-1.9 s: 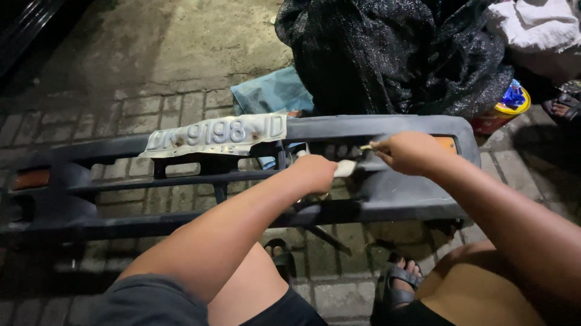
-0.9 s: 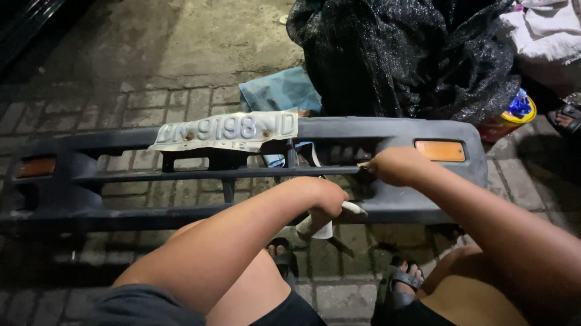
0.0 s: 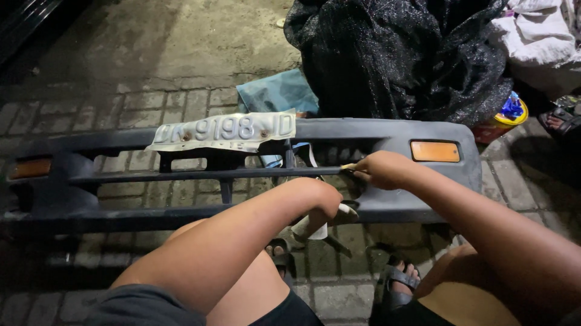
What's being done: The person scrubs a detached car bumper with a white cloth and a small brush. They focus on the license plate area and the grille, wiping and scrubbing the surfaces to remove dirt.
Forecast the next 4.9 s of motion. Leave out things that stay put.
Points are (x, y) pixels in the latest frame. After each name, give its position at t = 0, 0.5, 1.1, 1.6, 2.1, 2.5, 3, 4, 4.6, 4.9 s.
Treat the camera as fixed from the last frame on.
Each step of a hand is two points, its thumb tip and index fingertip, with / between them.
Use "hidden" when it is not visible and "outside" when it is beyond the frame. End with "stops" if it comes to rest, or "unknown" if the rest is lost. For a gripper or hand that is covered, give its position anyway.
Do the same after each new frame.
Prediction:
white cloth: (320, 223) (322, 222) (332, 125) (339, 159) (330, 168) stops
small yellowish brush: (350, 167) (356, 166) (355, 165) (358, 165) (359, 166) (366, 166) stops
left hand: (324, 220)/(328, 214) (318, 222)/(322, 217) (320, 142)/(323, 126) (330, 157)/(329, 153) (321, 171)/(321, 166) (320, 180)/(319, 172) (320, 189)/(322, 170) (314, 195)/(322, 172) (318, 193)/(322, 171) (319, 188)/(322, 171)
right hand: (357, 173)/(360, 174) (363, 174)/(366, 176) (360, 173)/(364, 175) (363, 173)/(366, 176) (368, 176)/(368, 175) (373, 177)/(371, 176) (372, 177)/(373, 176) (374, 177)/(376, 177) stops

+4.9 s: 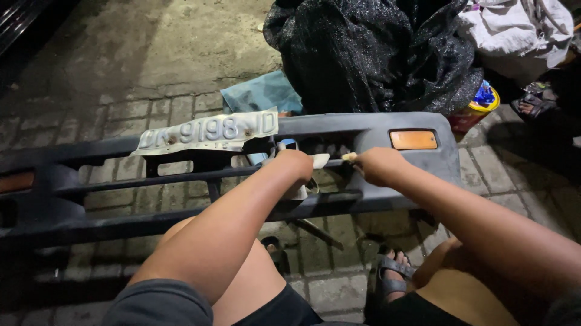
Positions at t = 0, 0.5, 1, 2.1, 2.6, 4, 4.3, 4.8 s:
white cloth: (317, 164) (317, 163) (318, 161) (323, 159) (332, 145) (317, 115) (330, 116) (326, 114)
small yellowish brush: (350, 157) (347, 155) (338, 161) (353, 150) (366, 132) (373, 106) (357, 118) (356, 110)
left hand: (305, 182)/(307, 165) (303, 182)/(306, 165) (303, 177)/(304, 167) (312, 161)/(313, 159) (326, 142)/(332, 133) (308, 117)/(310, 107) (320, 126)/(320, 120) (315, 124)/(318, 115)
right hand: (358, 168)/(360, 167) (350, 164)/(357, 167) (342, 171)/(344, 170) (367, 159)/(363, 156) (360, 153)/(357, 154) (376, 112)/(375, 113) (357, 117)/(355, 119) (361, 115)/(359, 117)

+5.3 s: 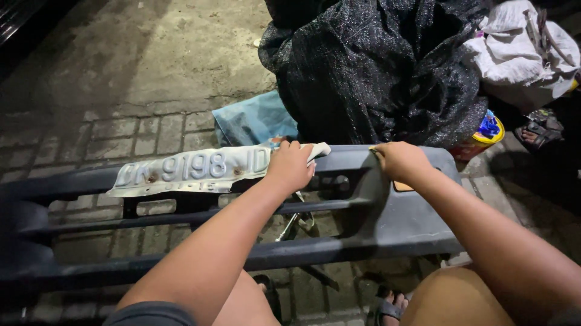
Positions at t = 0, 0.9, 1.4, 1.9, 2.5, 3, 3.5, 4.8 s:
small yellowish brush: (373, 150) (369, 153) (350, 163) (337, 167) (363, 154) (357, 158) (347, 159) (366, 153)
left hand: (313, 166)/(310, 149) (318, 181)/(311, 147) stops
right hand: (375, 155)/(371, 155) (375, 163)/(367, 155) (367, 174)/(352, 161) (360, 180)/(342, 166) (370, 166)/(362, 154) (371, 169)/(362, 158) (368, 176)/(353, 160) (381, 160)/(373, 159)

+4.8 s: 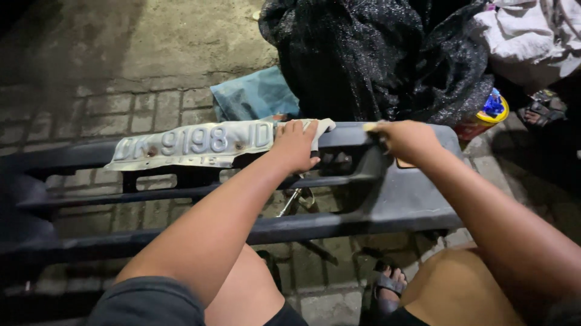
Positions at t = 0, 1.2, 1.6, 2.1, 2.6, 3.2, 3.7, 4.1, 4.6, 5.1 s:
white cloth: (322, 129) (330, 126) (337, 131) (326, 150) (316, 193) (325, 181) (312, 163) (312, 173) stops
small yellowish brush: (370, 127) (360, 132) (347, 171) hidden hidden (347, 175) (352, 164) (334, 177) (346, 173) hidden
left hand: (320, 158)/(314, 120) (313, 140)/(322, 124) (314, 139)/(329, 122) (311, 171)/(313, 163) (321, 196)/(308, 179) (313, 199)/(317, 173) (298, 171)/(293, 169) (303, 184)/(300, 179) (303, 183)/(301, 174) (303, 183)/(301, 174)
right hand: (386, 134)/(376, 133) (380, 145)/(366, 139) (372, 173)/(368, 175) (364, 184)/(353, 178) (347, 186)/(350, 183) (364, 180)/(351, 179) (367, 166)/(359, 163) (361, 180)/(344, 176) (364, 178)/(350, 174) (351, 184)/(343, 178)

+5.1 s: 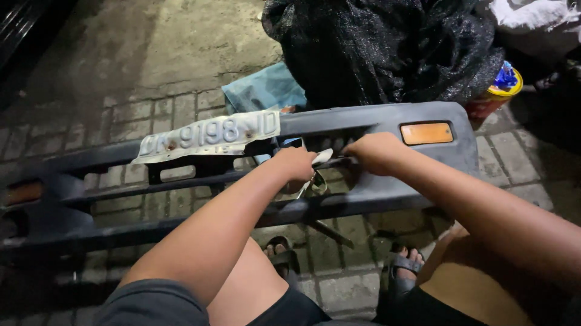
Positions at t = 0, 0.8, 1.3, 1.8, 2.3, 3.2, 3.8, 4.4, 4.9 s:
white cloth: (320, 159) (320, 158) (321, 156) (320, 160) (322, 158) (317, 157) (308, 147) (321, 150) (316, 164)
small yellowish brush: hidden hidden (373, 116) (334, 162) (352, 154) (356, 143) hidden hidden hidden
left hand: (313, 169)/(311, 161) (313, 171)/(314, 158) (309, 174)/(313, 157) (311, 176)/(314, 158) (312, 177)/(313, 159) (309, 173)/(310, 163) (298, 156)/(294, 154) (314, 154)/(307, 153) (319, 160)/(316, 159)
right hand: (357, 163)/(350, 159) (354, 163)/(345, 160) (386, 125)/(373, 117) (354, 164)/(339, 164) (370, 155)/(358, 152) (375, 152)/(353, 145) (355, 161)/(343, 155) (355, 174)/(344, 165) (362, 158)/(358, 156)

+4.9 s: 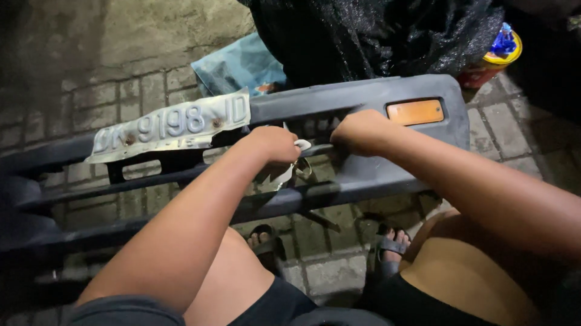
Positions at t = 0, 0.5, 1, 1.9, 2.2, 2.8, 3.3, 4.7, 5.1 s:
white cloth: (296, 152) (293, 155) (294, 156) (295, 151) (296, 150) (296, 149) (291, 150) (254, 174) (237, 190)
small yellowish brush: hidden hidden hidden hidden hidden (336, 128) hidden (374, 211) (381, 188)
left hand: (298, 149)/(296, 146) (295, 150)/(296, 147) (293, 153)/(296, 148) (292, 160)/(296, 141) (291, 160)/(296, 141) (292, 162)/(294, 145) (283, 162)/(287, 147) (245, 165)/(259, 142) (224, 181)/(243, 153)
right hand: (345, 145)/(341, 142) (353, 142)/(349, 139) (345, 139)/(348, 140) (339, 140)/(339, 140) (336, 141)/(334, 141) (358, 133)/(338, 130) (393, 187)/(381, 189) (384, 222)/(376, 211) (385, 201)/(382, 187)

